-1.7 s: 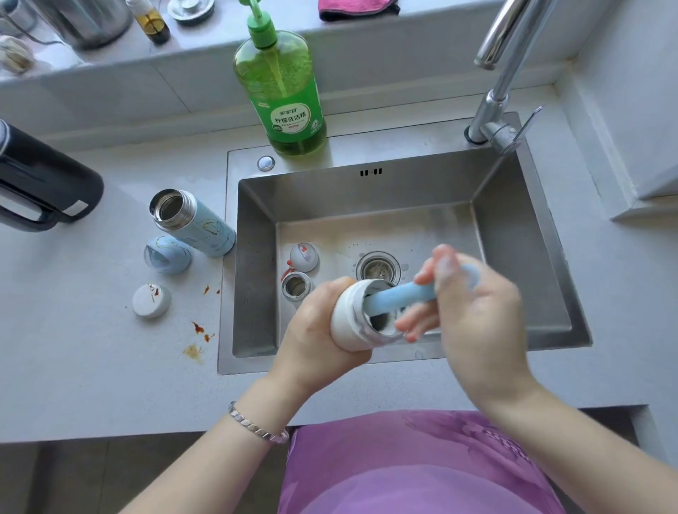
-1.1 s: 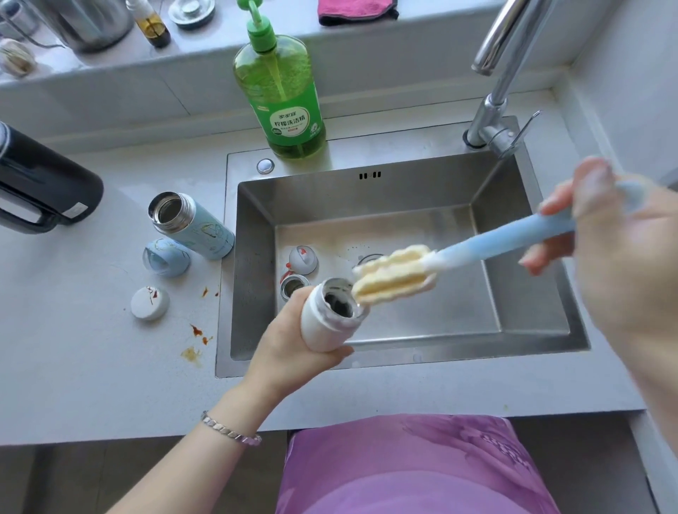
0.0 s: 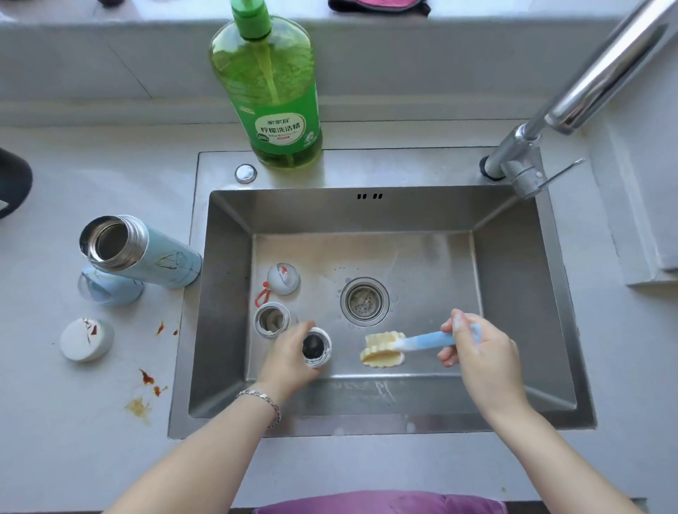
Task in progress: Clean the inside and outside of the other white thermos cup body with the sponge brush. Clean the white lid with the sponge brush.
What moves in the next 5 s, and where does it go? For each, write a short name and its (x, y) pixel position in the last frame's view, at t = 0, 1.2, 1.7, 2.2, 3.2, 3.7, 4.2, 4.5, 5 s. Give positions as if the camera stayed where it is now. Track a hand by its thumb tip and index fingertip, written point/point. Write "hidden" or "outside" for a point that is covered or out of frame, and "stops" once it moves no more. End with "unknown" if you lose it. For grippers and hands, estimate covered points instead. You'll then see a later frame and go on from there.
sponge brush with blue handle: (400, 346) (333, 359) (385, 344) (392, 360) (445, 346) (390, 402) (395, 408) (405, 402) (466, 385)
white round lid: (87, 339) (93, 338) (228, 375) (335, 374) (310, 381) (309, 379) (329, 392) (344, 407) (332, 408)
left hand: (319, 361)/(317, 327) (109, 344)/(74, 328) (255, 391)/(223, 351) (372, 397)/(349, 352) (342, 422)/(314, 341) (343, 425)/(312, 322) (350, 462)/(371, 354) (359, 474)/(385, 355) (368, 429)/(356, 363)
right hand: (456, 311)/(442, 332) (406, 374)/(381, 361) (425, 407)/(420, 416) (438, 414)/(413, 379) (482, 420)/(460, 379) (429, 425)/(405, 415) (434, 433)/(404, 410) (446, 434)/(415, 404) (486, 403)/(459, 393)

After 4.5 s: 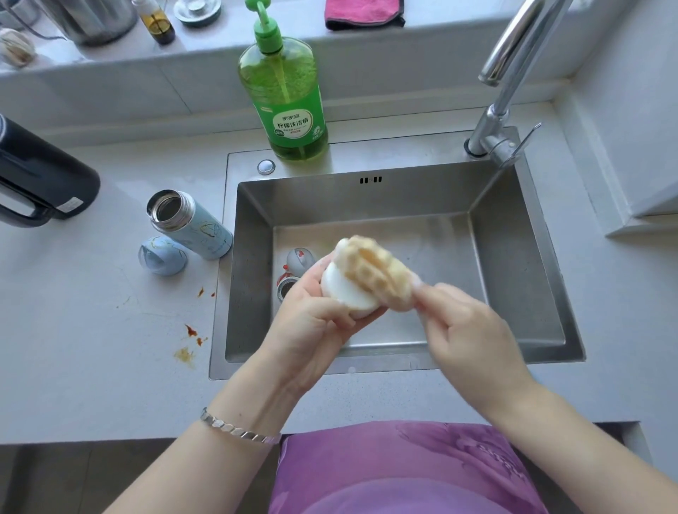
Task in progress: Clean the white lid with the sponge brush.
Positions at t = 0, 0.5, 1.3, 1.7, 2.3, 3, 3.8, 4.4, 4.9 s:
sponge brush with blue handle: (388, 284) (439, 281) (389, 294) (424, 295) (391, 296) (397, 297) (426, 274) (456, 300) (419, 296)
white round lid: (343, 287) (332, 277) (333, 281) (344, 271) (342, 283) (345, 283) (353, 243) (338, 268) (342, 282)
left hand: (355, 328)/(373, 256) (357, 286)/(349, 252) (374, 292)/(354, 271) (348, 288)/(323, 266) (378, 296)/(357, 277) (364, 276)/(363, 259) (355, 242)/(359, 241) (356, 264)/(354, 247) (319, 233)/(363, 255)
right hand: (419, 302)/(396, 287) (456, 296)/(432, 284) (386, 307)/(361, 292) (420, 318)/(406, 302) (404, 294)/(376, 296) (405, 301)/(379, 294) (422, 272)/(402, 281) (460, 300)/(438, 298) (422, 313)/(404, 292)

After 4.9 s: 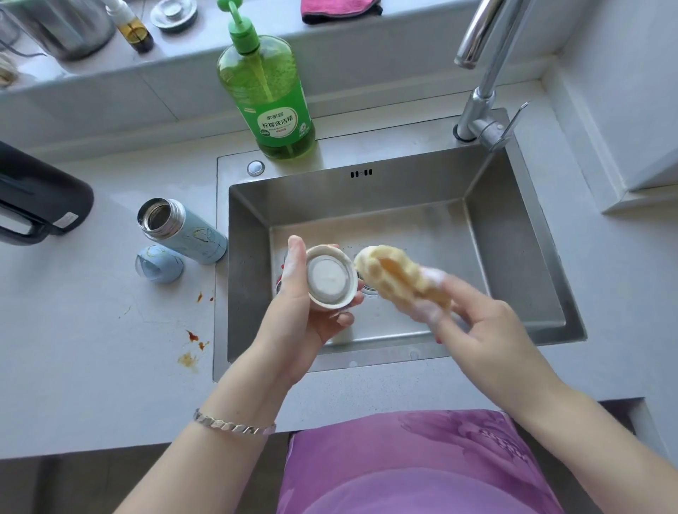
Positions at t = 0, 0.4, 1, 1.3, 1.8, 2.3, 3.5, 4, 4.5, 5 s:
sponge brush with blue handle: (405, 286) (356, 315) (364, 305) (369, 301) (362, 305) (370, 297) (378, 317) (430, 278) (404, 277) (358, 268)
white round lid: (329, 278) (334, 276) (334, 307) (346, 316) (338, 319) (332, 297) (338, 306) (296, 299) (327, 303) (314, 302)
left hand: (302, 230)/(349, 250) (313, 243)/(353, 272) (324, 258)/(368, 286) (328, 263)/(375, 289) (321, 260)/(371, 283) (322, 257)/(371, 277) (322, 276)/(367, 292) (304, 281)/(299, 281) (339, 315)/(323, 285) (176, 267)/(130, 250)
right hand: (410, 303)/(389, 284) (383, 329)/(364, 313) (388, 321)/(377, 322) (389, 308)/(383, 314) (382, 320)/(371, 319) (380, 301)/(365, 324) (389, 314)/(385, 325) (432, 276)/(426, 295) (407, 277)/(399, 291) (360, 271)/(358, 287)

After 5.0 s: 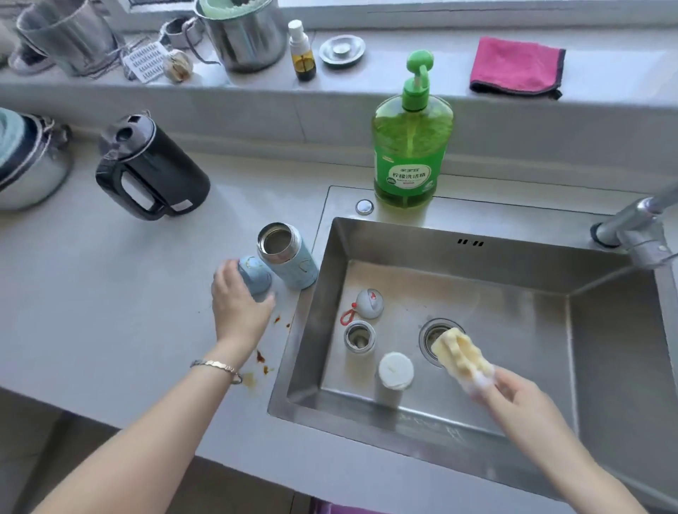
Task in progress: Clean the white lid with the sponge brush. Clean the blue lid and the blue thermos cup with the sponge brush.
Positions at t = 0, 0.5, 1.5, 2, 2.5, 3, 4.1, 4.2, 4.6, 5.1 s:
sponge brush with blue handle: (467, 365) (433, 369) (500, 403) (516, 402) (542, 406) (550, 425) (528, 436) (566, 408) (540, 401) (589, 400)
blue lid with loop strap: (254, 276) (256, 289) (445, 380) (457, 348) (470, 377) (492, 431) (461, 435) (519, 424) stops
left hand: (272, 290)/(238, 261) (277, 300)/(248, 274) (495, 412)/(479, 374) (479, 355)/(492, 363) (512, 400)/(469, 357) (536, 495)/(487, 388) (523, 478)/(472, 378) (469, 424)/(459, 385) (443, 404)/(457, 388) (485, 388)/(493, 382)
right hand: (470, 371)/(461, 385) (433, 373)/(423, 386) (520, 432)/(504, 429) (541, 439)/(514, 420) (552, 428)/(525, 417) (550, 441)/(519, 441) (543, 466)/(531, 428) (559, 439)/(546, 406) (557, 426)/(542, 402) (605, 416)/(594, 396)

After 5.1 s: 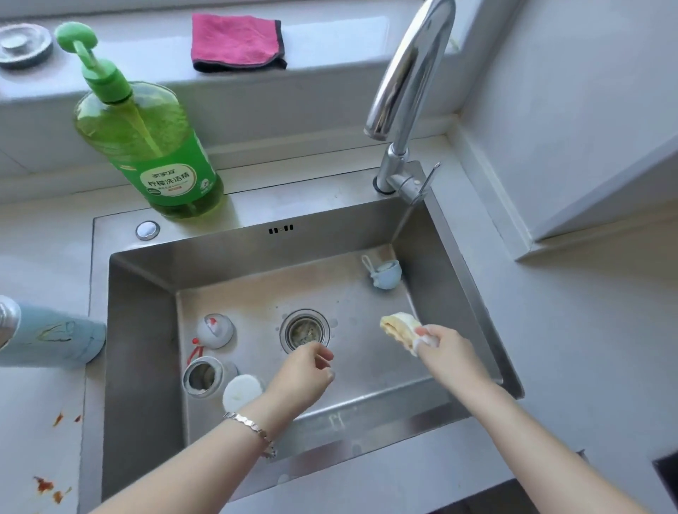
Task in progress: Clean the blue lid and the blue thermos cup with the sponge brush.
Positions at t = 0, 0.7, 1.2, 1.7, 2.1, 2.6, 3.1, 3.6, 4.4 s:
sponge brush with blue handle: (408, 333) (415, 281) (407, 283) (324, 319) (271, 399) (289, 389) (334, 372) (287, 386) (264, 382)
blue lid with loop strap: (386, 274) (381, 271) (347, 275) (116, 427) (146, 502) outside outside outside outside
left hand: (326, 368)/(333, 358) (373, 296)/(372, 271) (349, 298)/(327, 281) (175, 351)/(202, 340) (224, 372)/(249, 348) (210, 415)/(244, 346) (195, 460)/(218, 405) outside/(205, 413) (135, 375)/(155, 372)
right hand: (419, 341)/(412, 326) (425, 285)/(417, 273) (419, 304)/(409, 293) (315, 345)/(310, 329) (257, 403)/(215, 359) (247, 403)/(244, 414) (350, 418)/(331, 411) (315, 445)/(312, 418) (286, 429)/(304, 465)

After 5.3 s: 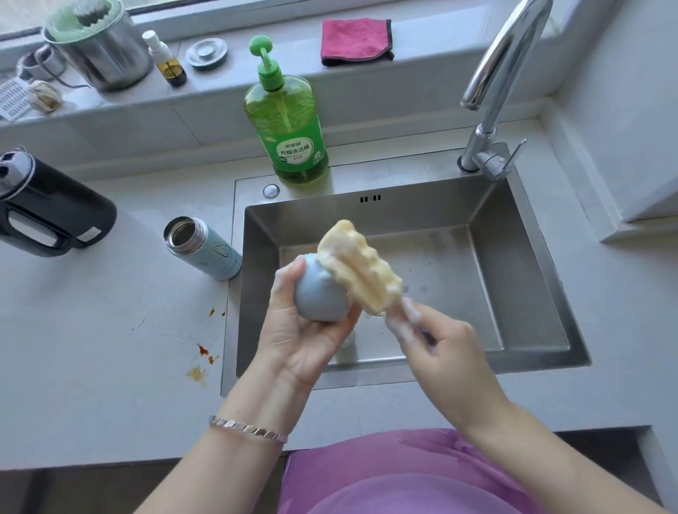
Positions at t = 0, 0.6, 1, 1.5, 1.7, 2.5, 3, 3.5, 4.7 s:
sponge brush with blue handle: (371, 280) (448, 273) (385, 270) (364, 295) (372, 302) (374, 285) (385, 253) (355, 258) (378, 263)
blue lid with loop strap: (321, 289) (320, 289) (338, 293) (336, 314) (322, 302) (315, 298) (292, 301) (297, 303) hidden
blue thermos cup: (204, 249) (204, 249) (204, 249) (204, 249) (204, 249) (204, 249) (204, 249) (204, 249) (323, 287)
left hand: (311, 255)/(333, 259) (306, 277)/(340, 270) (328, 255)/(358, 259) (341, 269)/(364, 278) (329, 271)/(350, 274) (301, 272)/(322, 275) (302, 311)/(288, 284) (305, 315)/(296, 283) (308, 306)/(309, 291)
right hand: (386, 306)/(399, 352) (464, 297)/(442, 301) (406, 299)/(401, 303) (397, 327)/(391, 324) (398, 338)/(396, 331) (392, 304)/(389, 313) (394, 267)/(382, 275) (365, 270)/(356, 276) (399, 292)/(379, 291)

